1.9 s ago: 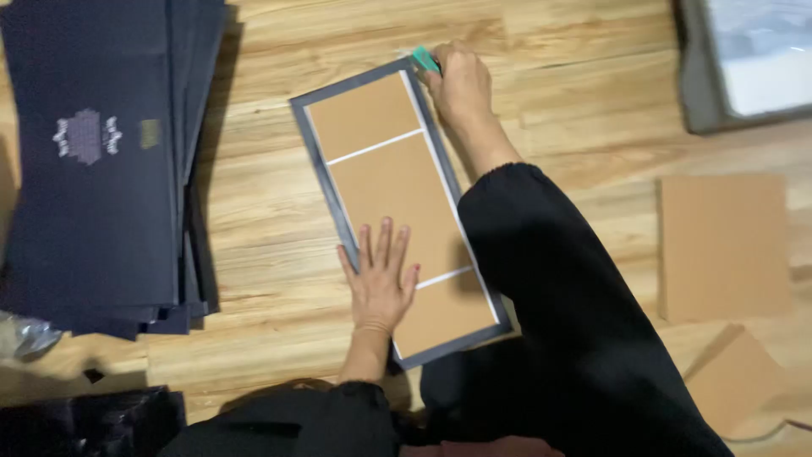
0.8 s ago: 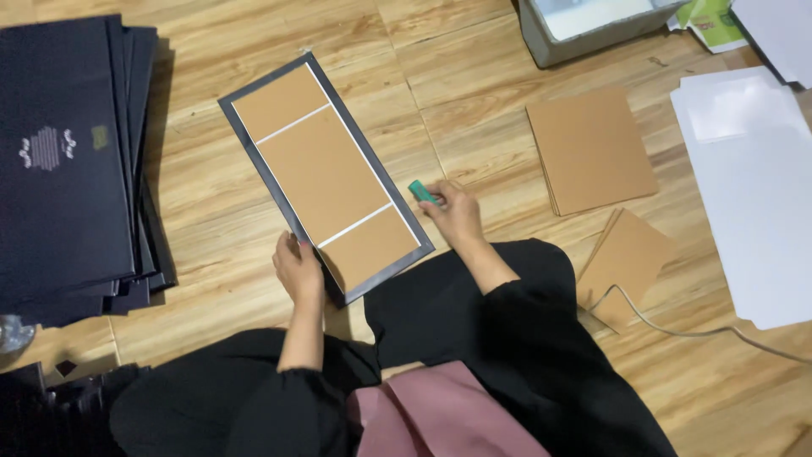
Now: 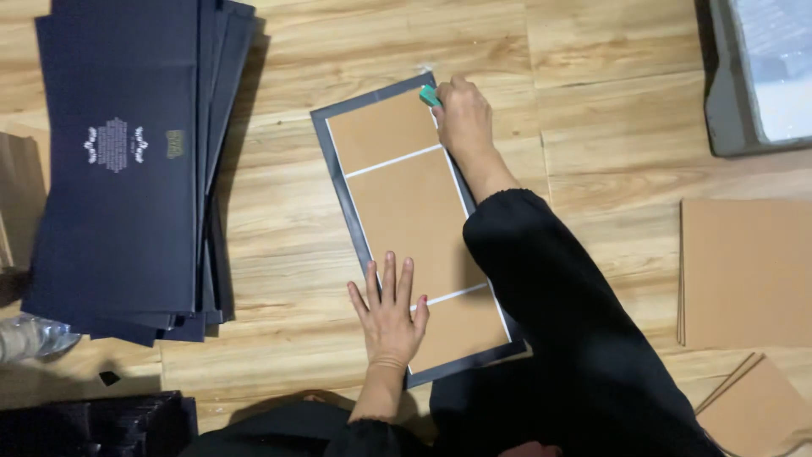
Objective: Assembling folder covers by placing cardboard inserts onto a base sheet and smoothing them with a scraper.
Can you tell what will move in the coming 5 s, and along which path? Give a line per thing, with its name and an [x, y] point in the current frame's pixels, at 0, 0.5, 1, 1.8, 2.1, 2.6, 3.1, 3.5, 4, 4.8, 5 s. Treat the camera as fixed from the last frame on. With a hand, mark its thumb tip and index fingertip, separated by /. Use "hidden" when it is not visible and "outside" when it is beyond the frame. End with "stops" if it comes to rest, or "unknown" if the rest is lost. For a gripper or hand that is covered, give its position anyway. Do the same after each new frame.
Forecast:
dark-edged folder cover with cardboard panels: [416, 228] [416, 241] [411, 246] [416, 232] [413, 239] [387, 203] [408, 210] [363, 321] [380, 273] [394, 239] [394, 242]
green scraper: [431, 98] [487, 317] [496, 292] [449, 160] [501, 315] [491, 322] [604, 319] [624, 290] [492, 307] [456, 294] [459, 336]
left hand: [424, 298]/[409, 261] [418, 303]/[406, 268] [416, 329]/[398, 291] [419, 320]/[400, 282] [414, 322]/[398, 284] [347, 265]/[343, 260] [318, 240]/[322, 234] [370, 163]/[395, 114] [391, 307]/[352, 271] [416, 296]/[407, 260] [418, 297]/[409, 261]
right hand: [437, 111]/[442, 101] [490, 330]/[495, 315] [497, 306]/[502, 292] [458, 168]/[460, 162] [506, 328]/[509, 314] [499, 333]/[502, 318] [593, 325]/[607, 320] [638, 286]/[644, 283] [487, 321]/[497, 303] [456, 302]/[469, 282] [462, 343]/[467, 334]

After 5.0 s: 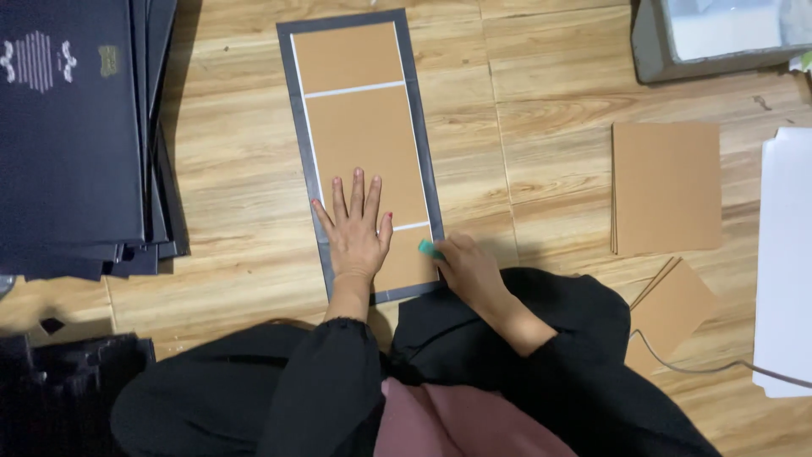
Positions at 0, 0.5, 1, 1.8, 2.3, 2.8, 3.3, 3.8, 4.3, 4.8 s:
dark-edged folder cover with cardboard panels: [364, 159] [362, 156] [366, 154] [372, 170] [347, 113] [343, 118] [350, 114] [347, 118] [415, 202] [366, 220]
green scraper: [430, 250] [426, 220] [402, 34] [460, 225] [425, 233] [456, 190] [472, 176] [486, 144] [491, 170] [497, 200]
left hand: [390, 214]/[379, 178] [387, 211]/[377, 175] [390, 212]/[378, 172] [388, 269]/[372, 223] [395, 202]/[377, 170] [386, 221]/[377, 186] [387, 218]/[378, 183] [387, 219]/[376, 186] [434, 204]/[422, 171] [401, 243]/[375, 196]
right hand: [433, 256]/[438, 248] [427, 230]/[436, 224] [407, 48]/[413, 42] [460, 237]/[466, 224] [428, 250]/[430, 228] [474, 194]/[477, 199] [481, 193]/[484, 182] [486, 152]/[492, 157] [397, 319]/[389, 305] [501, 207]/[504, 199]

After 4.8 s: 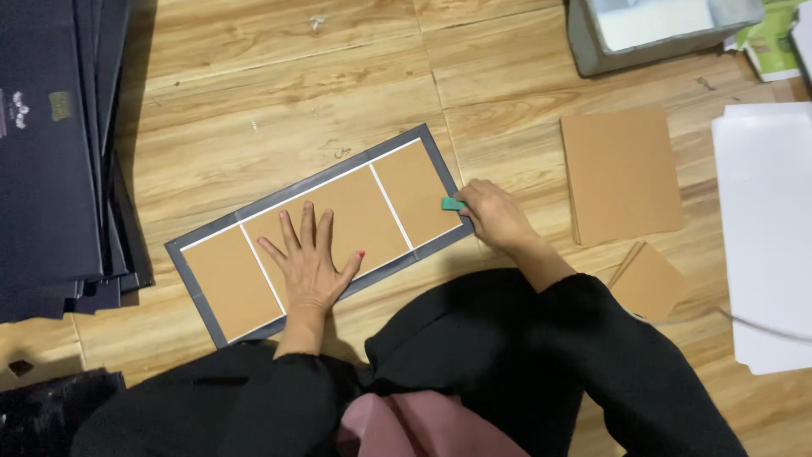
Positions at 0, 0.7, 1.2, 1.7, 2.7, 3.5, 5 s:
dark-edged folder cover with cardboard panels: [324, 236] [320, 234] [326, 236] [326, 236] outside hidden hidden
green scraper: [453, 204] [459, 223] [409, 123] [507, 234] [529, 219] hidden [541, 251]
glossy white base sheet: hidden hidden hidden hidden outside [451, 25] outside
left hand: [360, 255]/[331, 212] [357, 252]/[331, 208] [359, 252]/[333, 209] [315, 257]/[271, 193] outside [430, 64]/[419, 78] outside
right hand: [457, 211]/[459, 203] [465, 228]/[471, 220] [423, 138]/[424, 131] [506, 238]/[512, 229] [528, 213]/[532, 199] [499, 126]/[517, 103] outside

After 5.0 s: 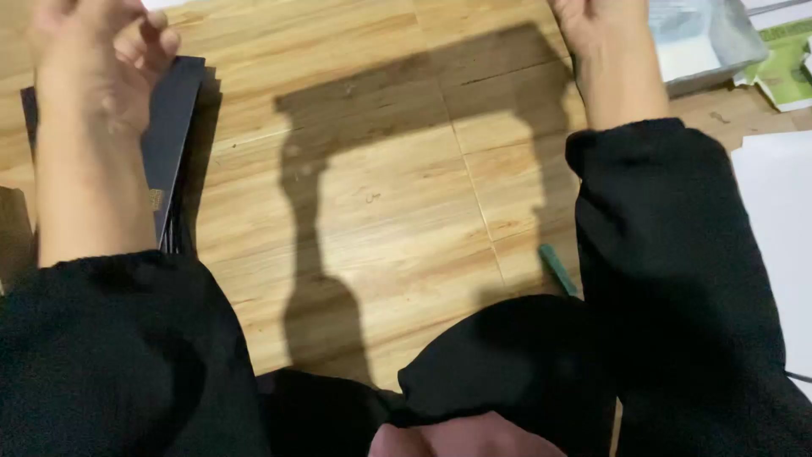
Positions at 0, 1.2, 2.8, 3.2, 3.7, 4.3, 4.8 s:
glossy white base sheet: [162, 4] [400, 226] stops
square brown cardboard insert: [644, 206] [644, 206] [640, 150] [395, 189] [400, 221] stops
left hand: [151, 20]/[126, 1] [321, 309]/[313, 259] [347, 184]/[349, 186] [341, 229]/[337, 208] [347, 257]/[343, 245] stops
right hand: [530, 46]/[527, 41] [547, 264]/[545, 269] [636, 190]/[646, 168] [429, 244]/[439, 211] [462, 230]/[472, 219] [460, 233]/[467, 223] [459, 235]/[466, 225]

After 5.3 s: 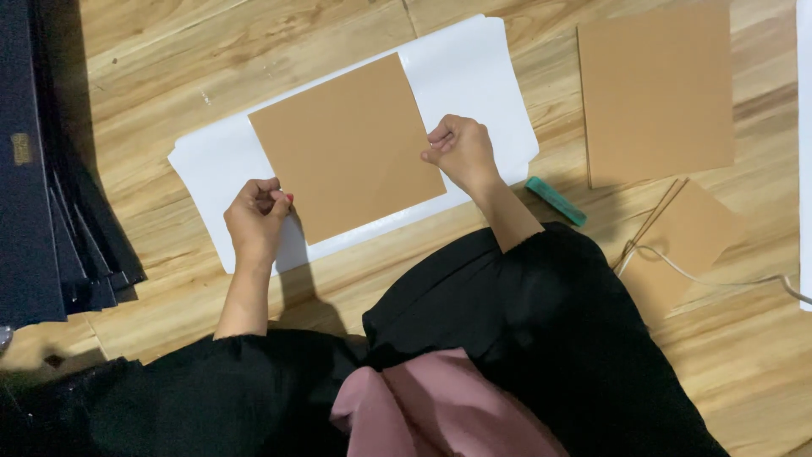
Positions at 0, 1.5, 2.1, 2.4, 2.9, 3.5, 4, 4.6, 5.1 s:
left hand: [289, 200]/[279, 186] [289, 198]/[279, 188] [292, 199]/[282, 188] [293, 199]/[282, 187] [295, 202]/[284, 189] [295, 200]/[285, 187] [283, 198]/[277, 148] [291, 203]/[275, 141] [290, 204]/[271, 133]
right hand: [427, 158]/[432, 143] [429, 153]/[432, 135] [430, 153]/[435, 137] [431, 154]/[436, 138] [432, 157]/[438, 141] [433, 153]/[441, 139] [437, 154]/[444, 140] [415, 116]/[416, 70] [402, 119]/[392, 58]

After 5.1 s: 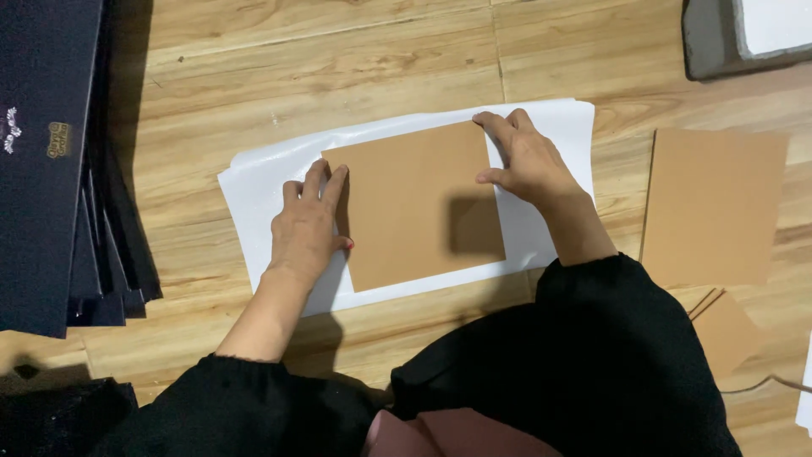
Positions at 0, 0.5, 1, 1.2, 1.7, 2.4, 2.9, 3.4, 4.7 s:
left hand: [345, 249]/[341, 173] [345, 249]/[341, 174] [346, 249]/[340, 174] [345, 250]/[341, 174] [344, 245]/[333, 209] [343, 292]/[331, 238] [347, 291]/[333, 234] [347, 290]/[334, 235] [401, 163]/[412, 111]
right hand: [478, 184]/[480, 122] [476, 184]/[494, 125] [476, 183]/[492, 133] [479, 183]/[496, 142] [535, 236]/[533, 227] [510, 268]/[507, 230] [505, 266]/[503, 228] [506, 265]/[503, 227] [548, 119]/[567, 99]

